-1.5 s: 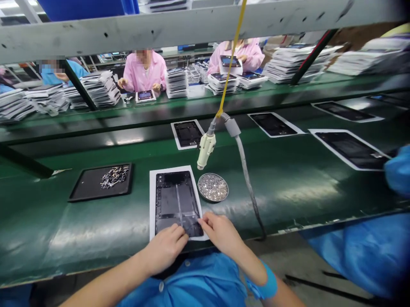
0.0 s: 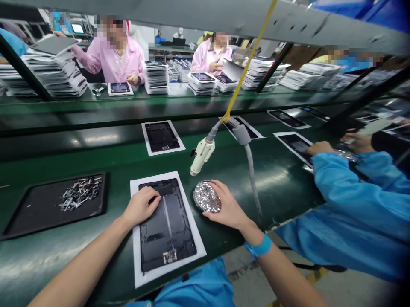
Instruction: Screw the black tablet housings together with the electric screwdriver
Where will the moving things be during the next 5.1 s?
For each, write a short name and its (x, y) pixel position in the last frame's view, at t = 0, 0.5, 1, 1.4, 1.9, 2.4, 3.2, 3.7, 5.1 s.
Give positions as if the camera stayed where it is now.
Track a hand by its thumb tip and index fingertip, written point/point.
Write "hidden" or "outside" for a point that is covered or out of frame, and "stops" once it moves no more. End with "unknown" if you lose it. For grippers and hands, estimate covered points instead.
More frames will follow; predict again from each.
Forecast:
round metal screw dish: (208, 197) (205, 202) (204, 201) (203, 201) (202, 200) (203, 201) (203, 201) (197, 192) (198, 188)
left hand: (159, 196)/(159, 199) (158, 196)/(159, 199) (159, 196)/(159, 199) (159, 196)/(159, 199) (159, 196)/(159, 199) (159, 196)/(159, 199) (159, 196)/(159, 199) (159, 196)/(159, 200) (128, 200)/(126, 211)
right hand: (205, 213)/(206, 185) (202, 219)/(204, 190) (203, 220)/(204, 188) (199, 219)/(201, 192) (190, 217)/(200, 188) (190, 227)/(201, 193) (196, 222)/(206, 191) (202, 207)/(196, 177) (186, 219)/(188, 224)

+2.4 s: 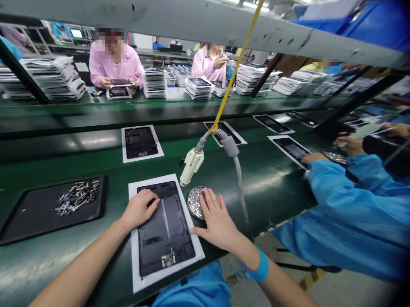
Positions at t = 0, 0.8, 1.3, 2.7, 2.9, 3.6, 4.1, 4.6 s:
round metal screw dish: (201, 203) (201, 203) (195, 195) stops
left hand: (157, 199)/(157, 202) (157, 199)/(158, 202) (157, 199)/(158, 203) (126, 203)/(124, 215) (126, 199)/(126, 207) (131, 214)/(130, 223) (128, 220)/(128, 229) (133, 189)/(131, 184)
right hand: (189, 230)/(199, 196) (194, 225)/(204, 194) (200, 210)/(194, 180) (185, 221)/(186, 227) (184, 221)/(184, 227) (193, 220)/(192, 226) (203, 212)/(207, 217) (195, 193)/(188, 176)

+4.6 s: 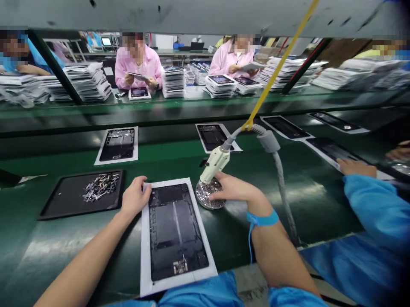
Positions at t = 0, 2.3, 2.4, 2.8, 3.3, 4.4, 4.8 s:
black tablet housing on white sheet: (119, 144) (46, 198) (51, 205) (53, 205) (48, 206) stops
pale green electric screwdriver: (215, 164) (219, 170) (221, 170) (222, 171) (224, 171) (227, 168) (227, 168)
left hand: (148, 184)/(147, 179) (18, 244)/(22, 250) (22, 254)/(27, 260) (66, 220)/(72, 217) (92, 196)/(93, 190) (89, 176)/(95, 176) (88, 183)/(92, 183)
right hand: (209, 195)/(203, 177) (203, 169)/(205, 165) stops

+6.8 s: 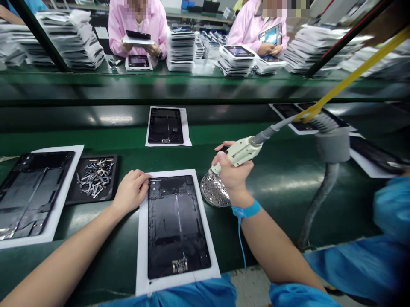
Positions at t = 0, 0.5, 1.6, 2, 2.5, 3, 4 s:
black tablet housing on white sheet: (176, 224) (176, 224) (176, 224) (176, 224) (176, 224) (176, 224) (173, 189)
pale green electric screwdriver: (240, 153) (238, 152) (156, 163) (236, 154) (241, 156) (239, 155) (206, 201)
left hand: (146, 180)/(152, 179) (146, 179)/(152, 178) (144, 179)/(150, 182) (141, 178)/(151, 176) (144, 177)/(151, 177) (145, 177)/(151, 177) (174, 152)/(172, 154)
right hand: (217, 152)/(223, 146) (217, 152)/(223, 147) (135, 170)/(140, 159) (210, 153)/(217, 144) (219, 153)/(225, 147) (216, 154)/(222, 147) (183, 209)/(184, 191)

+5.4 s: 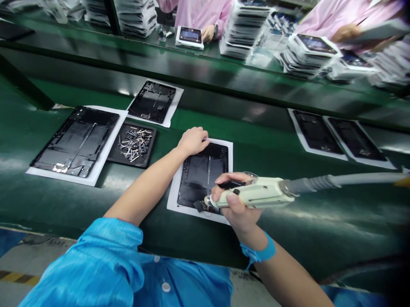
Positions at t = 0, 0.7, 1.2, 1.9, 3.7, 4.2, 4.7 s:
black tablet housing on white sheet: (202, 177) (202, 177) (202, 177) (212, 179) (162, 87) stops
black tablet housing on white sheet: (152, 101) (152, 101) (152, 101) (152, 101) hidden (126, 40) (157, 99)
pale green electric screwdriver: (255, 193) (252, 192) (254, 194) (286, 191) hidden hidden (296, 163)
left hand: (207, 140)/(205, 142) (208, 140)/(205, 142) (208, 140)/(205, 142) (195, 142)/(187, 138) unknown
right hand: (227, 193)/(230, 179) (224, 191)/(227, 177) (225, 194)/(228, 178) (250, 185)/(255, 173) unknown

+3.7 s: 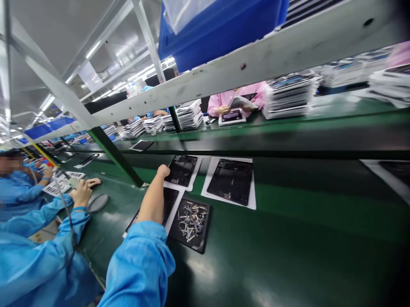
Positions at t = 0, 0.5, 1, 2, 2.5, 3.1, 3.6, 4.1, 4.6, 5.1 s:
black tablet housing on white sheet: hidden (191, 153) (214, 190) outside outside outside outside outside outside outside

